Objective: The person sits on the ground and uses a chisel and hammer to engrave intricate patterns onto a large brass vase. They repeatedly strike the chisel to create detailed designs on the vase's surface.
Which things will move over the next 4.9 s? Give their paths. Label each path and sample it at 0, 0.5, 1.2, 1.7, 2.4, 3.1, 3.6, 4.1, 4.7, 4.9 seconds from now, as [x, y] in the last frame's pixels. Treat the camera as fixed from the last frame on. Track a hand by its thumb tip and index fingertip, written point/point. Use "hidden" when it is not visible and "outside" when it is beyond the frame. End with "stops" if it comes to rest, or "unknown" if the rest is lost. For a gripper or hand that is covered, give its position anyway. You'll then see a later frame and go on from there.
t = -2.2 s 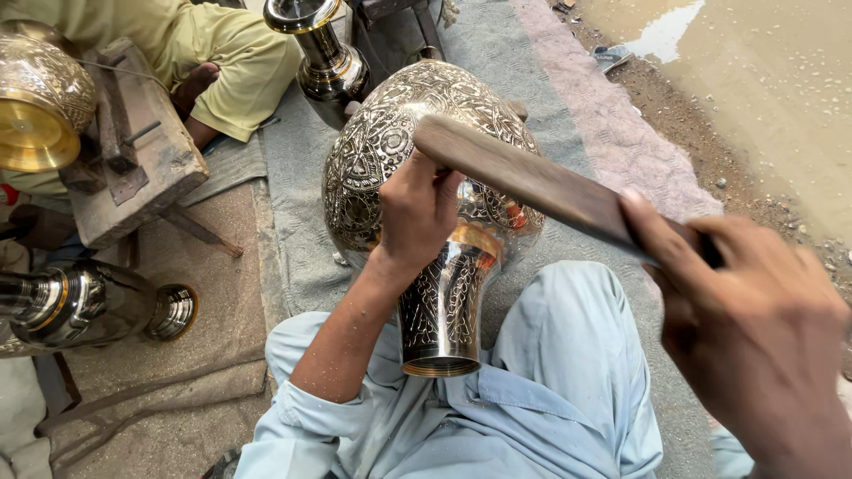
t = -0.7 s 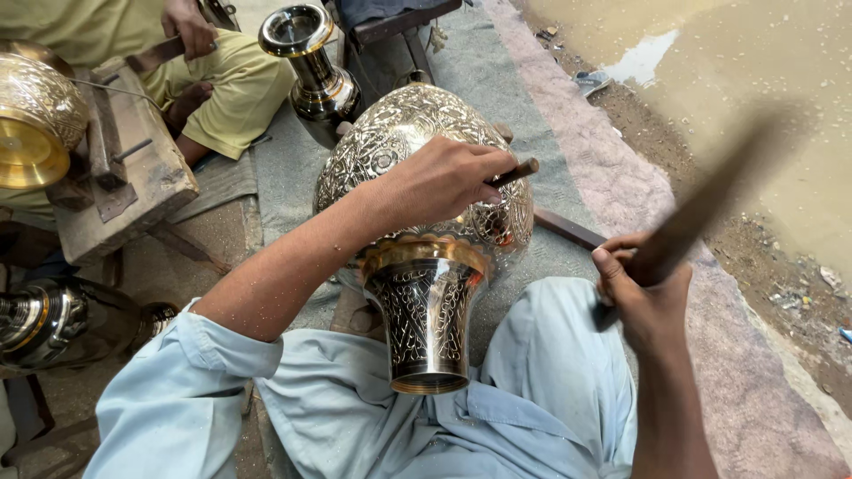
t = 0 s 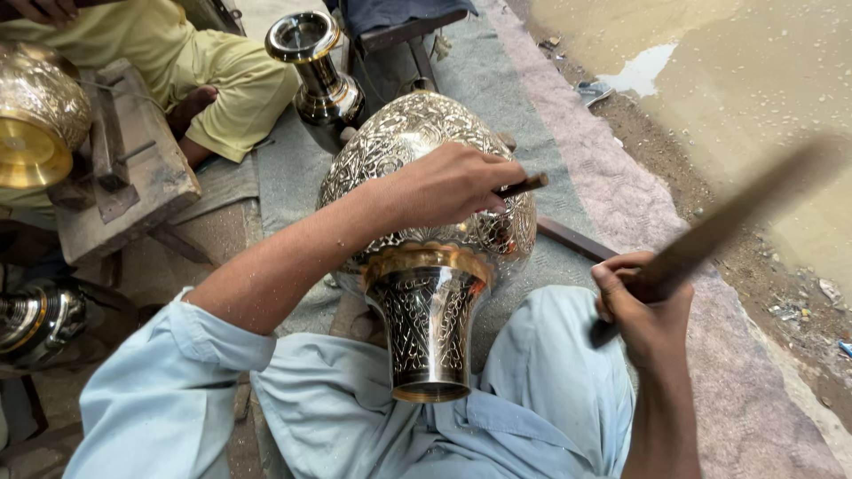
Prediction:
large engraved brass vase: [426, 229] [426, 229] [426, 229] [426, 229] [409, 225] [408, 232] [415, 216] [425, 234] [434, 244] [433, 245]
small metal chisel: [520, 186] [521, 187] [523, 195] [426, 118] [404, 301] [393, 390] [376, 355] [350, 374] hidden hidden
light brown wooden mallet stick: [712, 233] [630, 230] [620, 248] [592, 316] [502, 403] [513, 419] [522, 433] [514, 419] stops
left hand: [507, 205]/[512, 183] [504, 213]/[505, 185] [503, 217]/[508, 192] [460, 159]/[466, 147] [363, 389]/[361, 360] [426, 400]/[413, 377] [414, 360]/[412, 371] [359, 406]/[373, 365] [341, 178]/[361, 187] [342, 196]/[365, 198]
right hand: [597, 265]/[603, 260] [598, 282]/[609, 275] [594, 288]/[603, 281] [588, 363]/[619, 359] [446, 411]/[455, 389] [459, 373]/[442, 326] [464, 342]/[433, 282] [531, 318]/[531, 299] [510, 229]/[497, 237] [503, 226]/[494, 233]

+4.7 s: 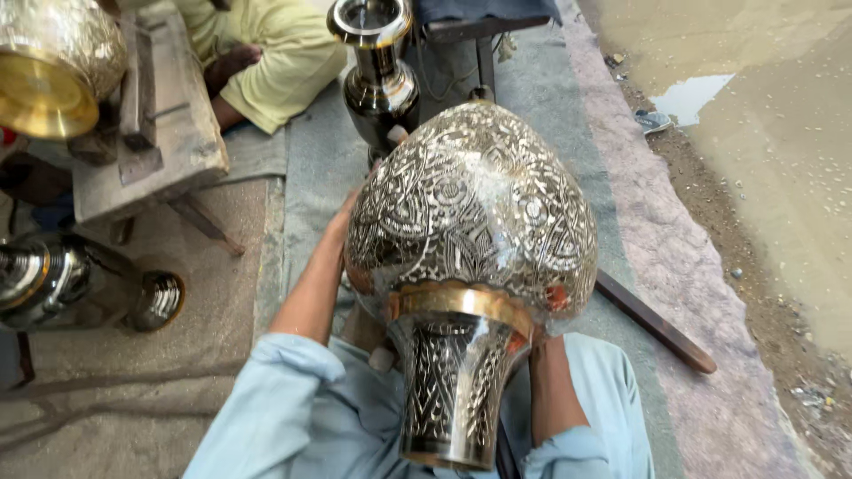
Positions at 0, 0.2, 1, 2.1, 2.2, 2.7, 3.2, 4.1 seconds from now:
small metal chisel: hidden hidden hidden [539, 355] [540, 341] [564, 356] [558, 353] [545, 347]
light brown wooden mallet stick: [507, 455] [507, 455] [507, 455] [781, 434] [806, 414] [726, 373] [600, 286] [715, 356]
left hand: [377, 157]/[395, 168] [375, 177]/[398, 182] [352, 242]/[340, 233] [553, 369]/[543, 353] [552, 362]/[552, 347] [553, 364]/[561, 347] [553, 364]/[562, 352] [553, 356]/[545, 344]
right hand: [554, 254]/[537, 257] [549, 250]/[536, 254] [591, 294]/[606, 278] outside outside [702, 446]/[713, 457] [698, 439]/[703, 431] [703, 439]/[711, 440]

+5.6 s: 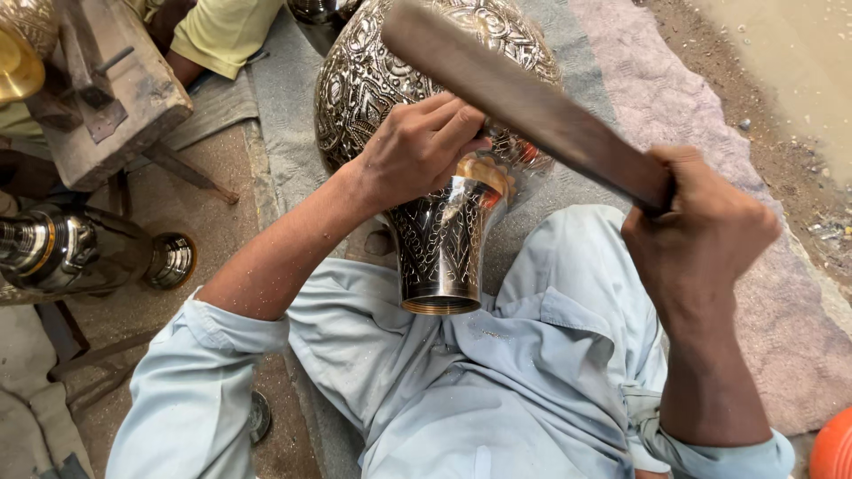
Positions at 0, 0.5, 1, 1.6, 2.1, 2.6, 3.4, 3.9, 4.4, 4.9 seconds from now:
small metal chisel: [482, 130] [487, 127] [503, 135] hidden hidden hidden [442, 135] [447, 138] [451, 140] [455, 142]
light brown wooden mallet stick: [530, 106] [534, 101] [678, 141] [572, 136] [549, 130] [516, 126] [731, 88] [456, 122] [486, 123] [798, 14]
left hand: [492, 141]/[485, 124] [490, 139]/[484, 127] [493, 143]/[493, 124] [496, 149]/[504, 124] [485, 154]/[510, 133] [476, 148]/[490, 140] [458, 140]/[444, 128] [450, 140]/[438, 133] [437, 141]/[427, 134] [445, 142]/[428, 129]
right hand: [648, 192]/[642, 175] [635, 183]/[631, 176] [624, 189]/[626, 187] [619, 218]/[620, 205] [621, 216]/[620, 200] [624, 213]/[633, 199] [586, 139]/[634, 126] [603, 130]/[596, 119] [651, 132]/[669, 121] [572, 120]/[576, 99]

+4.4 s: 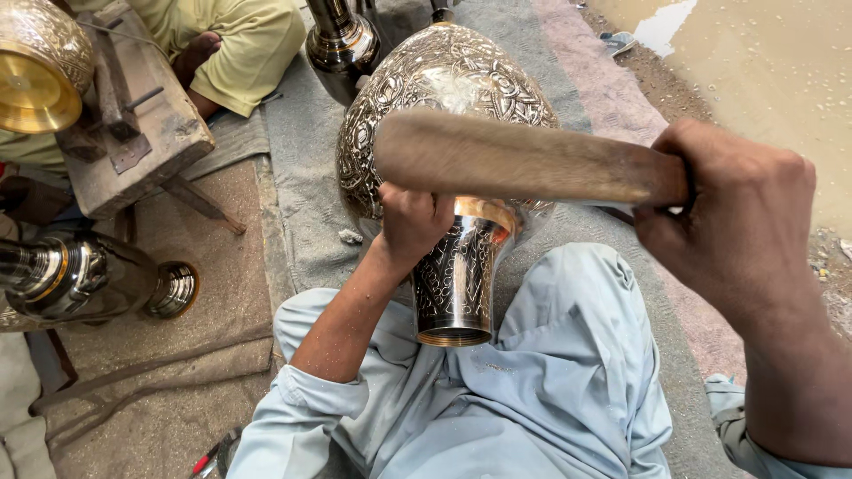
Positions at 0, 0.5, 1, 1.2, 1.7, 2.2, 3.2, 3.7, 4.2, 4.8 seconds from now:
small metal chisel: [469, 172] [472, 174] [449, 163] [446, 163] [449, 164] [453, 165] [353, 193] [387, 167] [429, 132] [449, 134]
light brown wooden mallet stick: [532, 162] [783, 90] [563, 65] [496, 104] [535, 156] [509, 130] [653, 299] [641, 323] stops
dark brown wooden mallet stick: [618, 214] [618, 214] [618, 214] [618, 214] [618, 214] [618, 214] [618, 214] [634, 169] [687, 118] [614, 123]
left hand: [454, 172]/[445, 166] [463, 173]/[448, 161] [462, 169]/[448, 165] [460, 168]/[447, 162] [466, 170]/[455, 161] [463, 169]/[457, 154] [371, 190]/[361, 182] [404, 173]/[394, 148] [455, 150]/[444, 135] [465, 155]/[452, 131]
right hand: [652, 172]/[668, 164] [589, 160]/[593, 143] [578, 159]/[584, 146] [568, 163]/[584, 143] [572, 161]/[585, 152] [598, 170]/[587, 147] [656, 301]/[666, 306] [644, 256]/[673, 238] [646, 259]/[658, 241] [643, 192]/[685, 165]

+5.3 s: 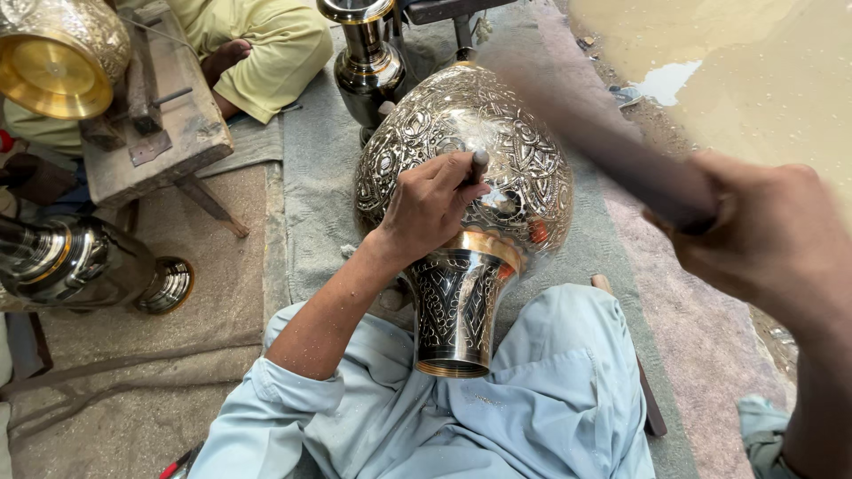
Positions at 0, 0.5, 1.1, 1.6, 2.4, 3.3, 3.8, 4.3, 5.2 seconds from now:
small metal chisel: [477, 166] [480, 168] [484, 171] [488, 171] [491, 181] [494, 187] [497, 197] [497, 173] [499, 175]
dark brown wooden mallet stick: [615, 149] [606, 148] [605, 161] [643, 173] [664, 190] [705, 210] [616, 241] [671, 253] [610, 198]
left hand: [489, 186]/[480, 164] [489, 188]/[478, 164] [490, 187]/[485, 167] [491, 187]/[487, 168] [492, 196]/[492, 173] [491, 201]/[498, 179] [491, 209]/[501, 188] [501, 194]/[504, 168] [498, 200]/[502, 170]
right hand: [682, 218]/[694, 216] [657, 229]/[681, 214] [664, 235]/[686, 218] [651, 252]/[678, 239] [648, 258]/[673, 260] [641, 273]/[664, 280] [658, 300]/[670, 293] [663, 282]/[689, 263] [634, 267]/[671, 250]

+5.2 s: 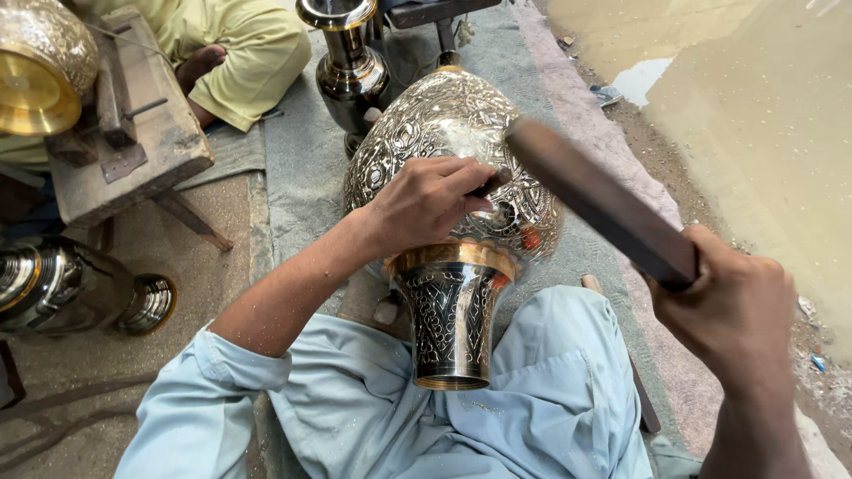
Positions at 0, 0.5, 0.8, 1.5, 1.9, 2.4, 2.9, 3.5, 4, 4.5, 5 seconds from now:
small metal chisel: [493, 182] [498, 183] [503, 184] [504, 188] [505, 192] [499, 206] [488, 199] [494, 210] [495, 208] [497, 211] [506, 212]
dark brown wooden mallet stick: [602, 202] [653, 199] [661, 230] [661, 214] [683, 232] [632, 266] [611, 272] [602, 242] [606, 241] [693, 253] [600, 253]
left hand: [493, 207]/[496, 177] [496, 206]/[500, 177] [497, 208]/[502, 180] [497, 209]/[500, 186] [495, 210]/[505, 187] [485, 219]/[504, 202] [495, 218]/[493, 196] [494, 227]/[496, 205] [493, 225]/[498, 205] [495, 226]/[500, 205] [494, 230]/[508, 205]
right hand: [627, 270]/[662, 251] [627, 272]/[649, 276] [631, 283]/[647, 270] [619, 285]/[647, 279] [620, 293]/[645, 298] [641, 316]/[656, 301] [614, 319]/[636, 319] [635, 297]/[668, 293] [636, 298]/[673, 297] [643, 288]/[664, 301] [629, 297]/[654, 290]

